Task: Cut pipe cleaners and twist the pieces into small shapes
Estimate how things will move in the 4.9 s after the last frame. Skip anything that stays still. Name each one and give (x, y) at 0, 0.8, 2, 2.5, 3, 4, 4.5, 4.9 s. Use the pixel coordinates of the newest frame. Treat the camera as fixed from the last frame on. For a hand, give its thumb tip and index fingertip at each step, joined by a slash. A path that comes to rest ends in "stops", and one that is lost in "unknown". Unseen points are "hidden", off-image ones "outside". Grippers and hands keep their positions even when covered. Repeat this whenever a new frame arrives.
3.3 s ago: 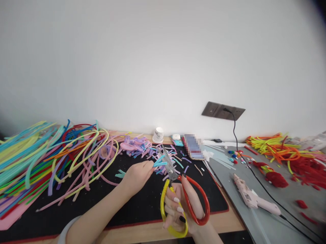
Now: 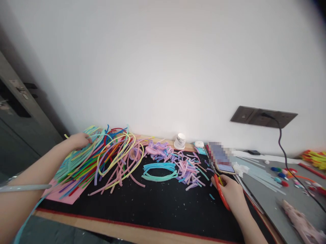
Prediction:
bunch of mint green pipe cleaners: (80, 150) (89, 146) (85, 145) (83, 140) (92, 129) (110, 106) (99, 102) (122, 127)
left hand: (89, 143)/(90, 143) (96, 147)/(91, 149) (89, 151)/(86, 151) (87, 143)/(88, 143) unknown
right hand: (212, 177)/(217, 185) (211, 178)/(218, 186) (212, 179)/(219, 187) (212, 179)/(219, 188) (210, 180)/(216, 188) (148, 151)/(148, 146) (136, 136)/(134, 138) (136, 147)/(131, 136)

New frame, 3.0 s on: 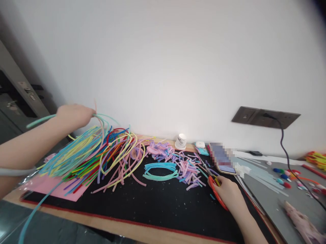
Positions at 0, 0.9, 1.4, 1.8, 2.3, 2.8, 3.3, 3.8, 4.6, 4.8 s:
bunch of mint green pipe cleaners: (95, 130) (112, 107) (101, 103) (124, 128) (164, 169) (169, 175) (169, 188) (173, 196) stops
right hand: (210, 180)/(217, 189) (149, 151)/(149, 146) (137, 137)/(135, 138) (137, 146)/(133, 136) (181, 151)/(179, 156) (189, 153)/(187, 158) (188, 158)/(186, 163) (188, 158)/(185, 166) (188, 156)/(183, 161) (186, 158)/(181, 162)

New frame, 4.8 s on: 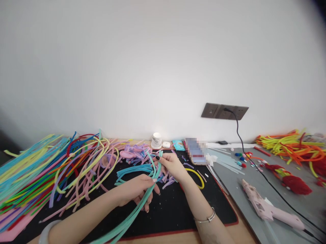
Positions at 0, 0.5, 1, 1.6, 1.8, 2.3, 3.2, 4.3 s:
bunch of mint green pipe cleaners: (143, 200) (140, 200) (140, 202) (140, 205) (140, 207) (140, 204) (153, 190) (142, 171)
left hand: (158, 177)/(158, 192) (160, 181)/(155, 196) (160, 176)/(161, 184) (160, 178)/(159, 192) (159, 179)/(159, 194) (161, 180)/(157, 189) (155, 175)/(151, 177) (139, 156)/(133, 160)
right hand: (158, 157)/(154, 162) (157, 159)/(152, 162) (159, 156)/(153, 162) (158, 157)/(153, 162) (158, 157)/(154, 163) (162, 151)/(163, 159) (172, 146)/(166, 152) (167, 157)/(163, 162)

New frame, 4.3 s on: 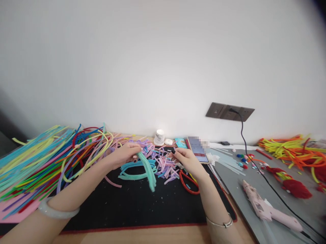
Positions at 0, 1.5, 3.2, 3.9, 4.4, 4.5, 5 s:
scissors with red and yellow handles: (187, 178) (186, 174) (175, 187) (180, 185) (203, 179) (201, 179) (198, 180)
bunch of mint green pipe cleaners: (147, 166) (144, 172) (151, 165) (154, 168) (145, 164) (145, 164) (144, 172)
left hand: (144, 151)/(138, 155) (152, 157)/(149, 166) (154, 162)/(151, 172) (155, 166)/(150, 176) (140, 160)/(147, 157) (141, 165)/(147, 161) (141, 173)/(149, 173)
right hand: (172, 154)/(167, 158) (192, 180)/(190, 174) (185, 174)/(169, 201) (188, 173)/(183, 199) (203, 172)/(199, 192) (201, 173)/(197, 192) (195, 174)/(194, 190)

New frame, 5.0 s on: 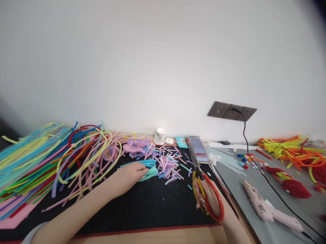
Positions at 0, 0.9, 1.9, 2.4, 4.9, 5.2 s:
scissors with red and yellow handles: (202, 182) (191, 171) (194, 173) stops
bunch of mint green pipe cleaners: (145, 172) (142, 174) (131, 175) stops
bunch of long pink pipe cleaners: (93, 167) (93, 167) (93, 167) (93, 167) hidden (62, 126)
left hand: (142, 174)/(150, 173) (138, 179)/(148, 177) (93, 145)/(95, 147) (76, 139)/(78, 139) unknown
right hand: (198, 175)/(198, 192) (191, 173)/(195, 177) (191, 163)/(189, 164) (191, 163)/(190, 162) (109, 147)/(101, 141) (106, 148)/(107, 152)

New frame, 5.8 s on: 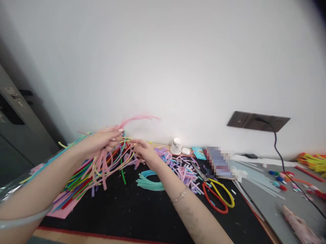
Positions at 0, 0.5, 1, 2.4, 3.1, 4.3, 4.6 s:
bunch of long pink pipe cleaners: (111, 139) (167, 171) (176, 182) (163, 196) (164, 198) (170, 194) (166, 188)
left hand: (123, 131)/(120, 136) (175, 173)/(174, 176) (190, 178)/(182, 185) (194, 170)/(192, 186) (195, 170)/(192, 184) (190, 170)/(185, 183) (186, 166)/(182, 176)
right hand: (133, 148)/(130, 144) (179, 157)/(177, 160) (194, 163)/(190, 168) (197, 165)/(195, 169) (194, 165)/(196, 171) (198, 163)/(196, 163) (199, 162)/(198, 167)

